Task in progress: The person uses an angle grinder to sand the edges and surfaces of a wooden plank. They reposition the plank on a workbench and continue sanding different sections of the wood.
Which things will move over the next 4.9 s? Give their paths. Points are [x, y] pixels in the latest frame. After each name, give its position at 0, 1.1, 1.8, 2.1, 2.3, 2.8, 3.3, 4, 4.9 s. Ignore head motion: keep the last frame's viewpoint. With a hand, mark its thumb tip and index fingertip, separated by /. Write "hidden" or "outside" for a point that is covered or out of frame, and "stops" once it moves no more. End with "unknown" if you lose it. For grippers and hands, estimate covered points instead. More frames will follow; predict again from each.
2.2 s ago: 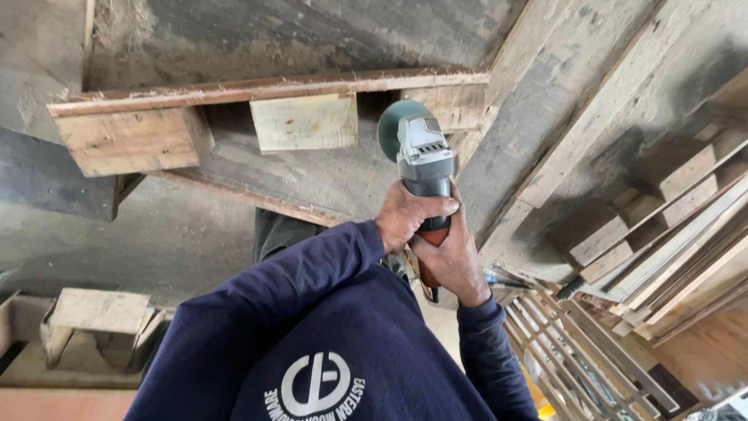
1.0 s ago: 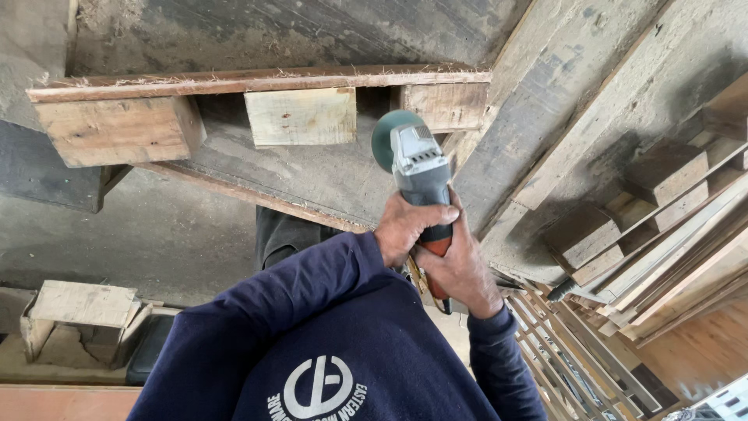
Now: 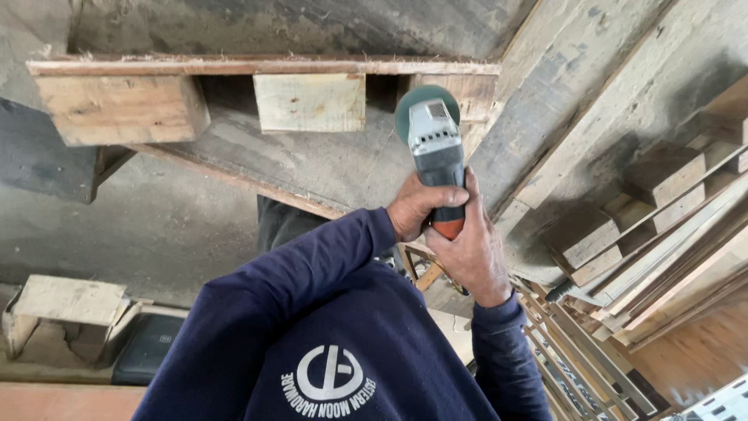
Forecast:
angle grinder with green sanding disc: [438, 163] [372, 197] [372, 177] [372, 178] [363, 199] [385, 188] [395, 193] [392, 187] [359, 192]
left hand: [460, 198]/[464, 178] [400, 222]/[399, 201] [400, 215]/[397, 199] [401, 217]/[398, 202] [393, 223]/[389, 201] [408, 225]/[408, 207] [418, 219]/[416, 197] [419, 211]/[419, 196] [387, 221]/[388, 199]
right hand: [432, 228]/[474, 171] [363, 256]/[400, 188] [366, 251]/[401, 185] [367, 253]/[402, 187] [360, 261]/[395, 191] [362, 253]/[413, 193] [372, 245]/[425, 190] [371, 242]/[424, 190] [358, 248]/[397, 186]

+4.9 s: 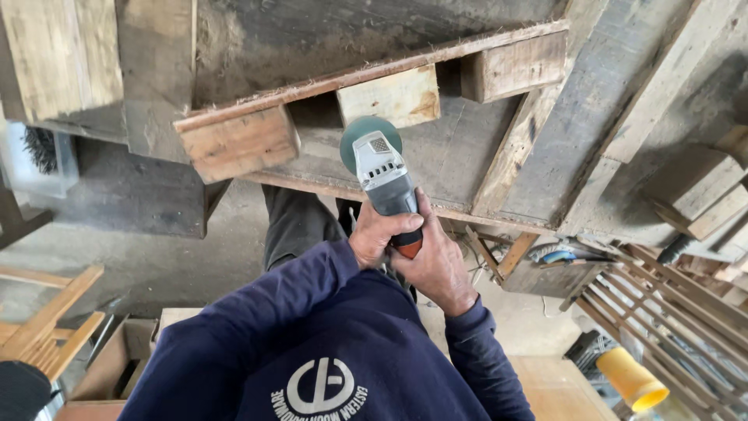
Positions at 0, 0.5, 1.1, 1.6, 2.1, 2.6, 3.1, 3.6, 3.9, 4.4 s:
angle grinder with green sanding disc: [389, 193] [451, 161] [436, 154] [420, 179] [334, 187] [345, 202] [340, 208] [326, 184] [325, 199] [327, 173]
left hand: [420, 216]/[419, 195] [477, 191]/[479, 175] [459, 186]/[464, 166] [442, 215]/[445, 195] [364, 218]/[366, 204] [372, 229]/[374, 209] [370, 227]/[373, 205] [355, 213]/[357, 194] stops
right hand: [397, 247]/[426, 181] [441, 222]/[486, 162] [426, 214]/[471, 149] [406, 242]/[435, 198] [340, 261]/[376, 195] [344, 266]/[378, 196] [341, 265]/[367, 192] [335, 256]/[360, 178] [332, 262]/[357, 182] [333, 252]/[360, 178]

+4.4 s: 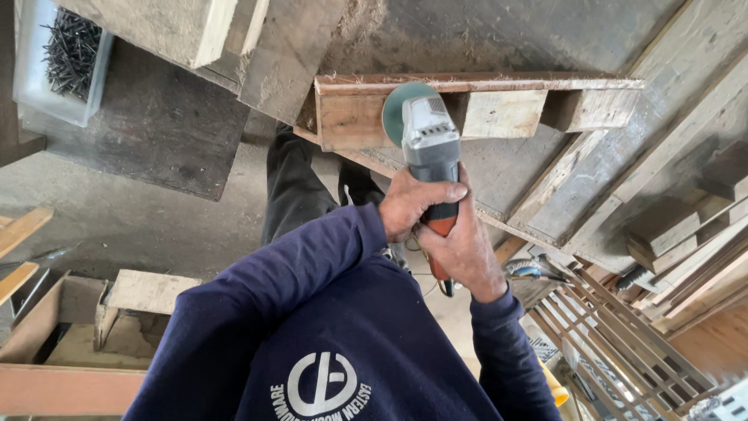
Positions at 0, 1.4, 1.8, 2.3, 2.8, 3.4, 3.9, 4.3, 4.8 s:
angle grinder with green sanding disc: [434, 158] [381, 157] [377, 158] [383, 159] [394, 160] [385, 162] [381, 162] [428, 151] [411, 188]
left hand: [458, 199]/[456, 185] [411, 184]/[418, 164] [405, 187]/[414, 165] [415, 186]/[424, 164] [419, 187]/[426, 166] [414, 187]/[421, 162] [410, 192]/[417, 168] [454, 187]/[457, 173] [444, 205]/[443, 186]
right hand: [418, 234]/[460, 172] [396, 220]/[424, 149] [395, 222]/[421, 152] [397, 219]/[428, 153] [401, 222]/[434, 152] [390, 222]/[421, 147] [393, 227]/[426, 156] [422, 224]/[463, 159] [405, 240]/[444, 171]

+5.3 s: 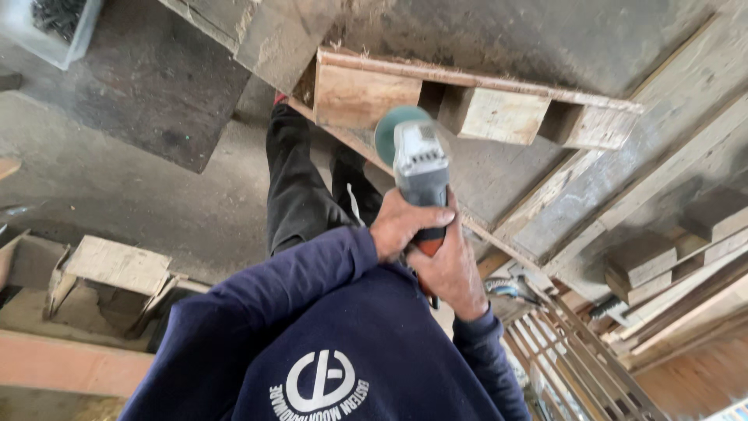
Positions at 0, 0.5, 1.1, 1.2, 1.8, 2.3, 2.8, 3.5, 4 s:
angle grinder with green sanding disc: [423, 182] [420, 190] [363, 197] [376, 193] [456, 201] [368, 167] [442, 164] [391, 169] [399, 189]
left hand: [447, 224]/[447, 208] [446, 228]/[446, 212] [388, 223]/[392, 200] [402, 222]/[402, 199] [474, 233]/[475, 208] [395, 198]/[403, 177] [459, 197]/[465, 179] [415, 198]/[422, 176] [422, 217]/[425, 193]
right hand: [408, 250]/[452, 191] [404, 256]/[448, 198] [370, 252]/[399, 186] [378, 252]/[410, 188] [431, 253]/[483, 206] [373, 232]/[408, 165] [418, 221]/[472, 169] [384, 229]/[426, 168] [386, 239]/[433, 186]

